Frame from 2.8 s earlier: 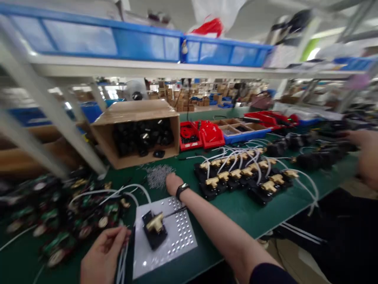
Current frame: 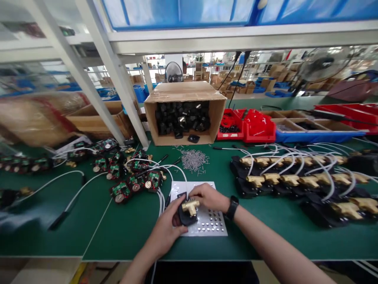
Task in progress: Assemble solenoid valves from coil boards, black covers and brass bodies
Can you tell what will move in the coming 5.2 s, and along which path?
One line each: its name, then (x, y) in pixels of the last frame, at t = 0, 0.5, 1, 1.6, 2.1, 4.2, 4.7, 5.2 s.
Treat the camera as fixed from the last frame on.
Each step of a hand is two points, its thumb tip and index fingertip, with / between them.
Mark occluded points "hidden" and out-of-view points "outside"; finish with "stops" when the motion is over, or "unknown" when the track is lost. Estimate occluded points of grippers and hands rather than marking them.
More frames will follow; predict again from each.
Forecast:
black valve with brass body and white cable: (188, 211) (187, 211) (210, 216) (308, 218) (327, 213) hidden hidden hidden
coil board valve unit with white cable: (152, 181) (152, 181) (152, 181) hidden hidden (152, 182) (117, 188) (196, 233)
left hand: (183, 229)/(186, 196) (174, 200)/(167, 183) (216, 168)/(210, 157) (294, 239)/(316, 211) (316, 229)/(341, 209) (150, 187)/(154, 172) (103, 191)/(134, 179) (192, 205)/(206, 212)
right hand: (193, 197)/(192, 206) (207, 200)/(208, 184) (204, 235)/(206, 202) outside outside unknown

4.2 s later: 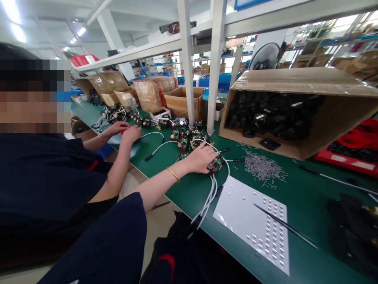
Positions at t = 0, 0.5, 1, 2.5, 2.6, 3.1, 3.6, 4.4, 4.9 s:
coil board valve unit with white cable: (214, 164) (195, 154) (254, 235) (241, 244) (241, 244) (243, 241) (242, 240) (247, 216) (255, 217)
black tweezers: (283, 224) (283, 224) (283, 224) (299, 266) (299, 266) (305, 269) (305, 269) (297, 238) (310, 243)
left hand: (211, 168)/(218, 156) (188, 151)/(205, 154) (261, 207)/(270, 226) (239, 266)/(258, 241) (239, 268)/(259, 238) (242, 263)/(260, 231) (243, 259)/(260, 231) (248, 235)/(246, 202) (263, 240)/(246, 198)

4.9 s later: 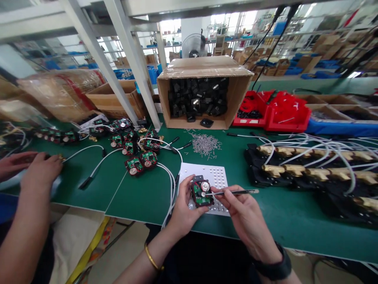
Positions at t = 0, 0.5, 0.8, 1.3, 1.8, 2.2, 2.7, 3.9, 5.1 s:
coil board valve unit with white cable: (201, 193) (201, 197) (200, 196) (200, 196) (200, 197) (200, 196) (199, 195) (199, 193) (213, 201)
black plastic cover: (207, 123) (207, 123) (207, 123) (207, 123) (207, 123) (207, 123) (207, 123) (203, 121) (235, 198)
black tweezers: (234, 192) (231, 194) (232, 196) (229, 197) (229, 196) (229, 194) (256, 213) hidden hidden
left hand: (210, 208)/(194, 179) (205, 212)/(195, 185) (205, 211)/(194, 186) (205, 212)/(194, 186) (206, 212)/(192, 185) (206, 213)/(192, 190) (204, 210)/(200, 197) (200, 207)/(199, 193) (219, 214)/(217, 189)
right hand: (226, 189)/(226, 192) (222, 192)/(222, 194) (222, 193)/(222, 196) (219, 194)/(220, 196) (218, 193)/(219, 196) (218, 193)/(219, 194) (231, 201)/(233, 200) (205, 123)/(204, 120) (239, 189)/(231, 188)

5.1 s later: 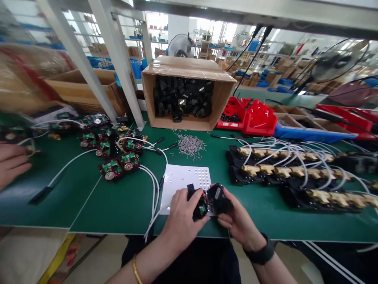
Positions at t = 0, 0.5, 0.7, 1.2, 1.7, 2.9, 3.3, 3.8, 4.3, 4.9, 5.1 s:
coil board valve unit with white cable: (198, 204) (198, 203) (197, 201) (188, 199) (188, 199) (189, 184) stops
black plastic cover: (218, 198) (205, 199) (201, 197) (190, 198) (188, 200) hidden hidden hidden hidden hidden hidden
black tweezers: hidden hidden hidden hidden hidden hidden (202, 154) (212, 160) (209, 183) (208, 187) (207, 193)
left hand: (204, 217)/(203, 191) (203, 214)/(197, 191) (205, 214)/(195, 188) (192, 213)/(187, 187) (183, 188)/(185, 184) (169, 151)/(171, 153) (172, 155)/(172, 156) (168, 167)/(171, 164) (177, 186)/(180, 187) (177, 182)/(179, 184) (176, 186)/(180, 185)
right hand: (223, 191)/(215, 189) (205, 200)/(201, 187) (202, 199)/(199, 187) (187, 206)/(189, 183) (187, 209)/(188, 196) (210, 178)/(206, 178) (200, 158)/(201, 158) (206, 163)/(205, 165) (202, 183)/(202, 183) (202, 186)/(199, 185) (203, 192)/(198, 190)

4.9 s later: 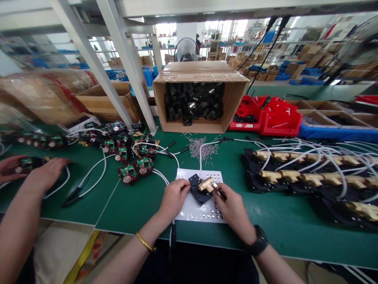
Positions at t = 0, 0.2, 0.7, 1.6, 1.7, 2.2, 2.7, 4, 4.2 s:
coil board valve unit with white cable: (203, 189) (202, 191) (198, 191) (198, 191) (198, 191) (200, 197) (203, 200) (202, 199) (205, 200)
black tweezers: (221, 193) (220, 199) (221, 160) (225, 186) (222, 174) (211, 180) hidden (219, 144) (247, 145)
left hand: (189, 187)/(191, 188) (188, 191)/(192, 190) (182, 165)/(181, 165) (187, 162)/(186, 163) (183, 165)/(185, 165) (191, 212)/(194, 216) (200, 225)/(199, 225) (202, 212)/(196, 181) (205, 204)/(202, 180)
right hand: (214, 192)/(211, 191) (216, 198)/(210, 196) (217, 169)/(217, 169) (211, 190)/(210, 190) (209, 182)/(209, 181) (203, 186)/(204, 188) (207, 190)/(204, 191) (208, 140)/(206, 150) (236, 136)/(230, 151)

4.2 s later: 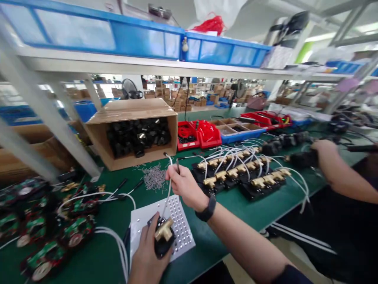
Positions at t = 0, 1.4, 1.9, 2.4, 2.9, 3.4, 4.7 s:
coil board valve unit with white cable: (45, 262) hidden outside (49, 271) (58, 256) (4, 280) (25, 244)
coil board valve unit with white cable: (78, 233) (74, 236) (78, 267) (74, 275) (71, 265) outside (38, 265)
coil board valve unit with white cable: hidden (71, 208) (71, 208) (71, 208) (82, 205) (62, 216) (86, 255)
left hand: (164, 240)/(157, 213) (77, 252)/(62, 219) outside/(66, 256) (52, 274)/outside (85, 260)/(37, 252) (38, 280)/outside (65, 274)/(72, 265)

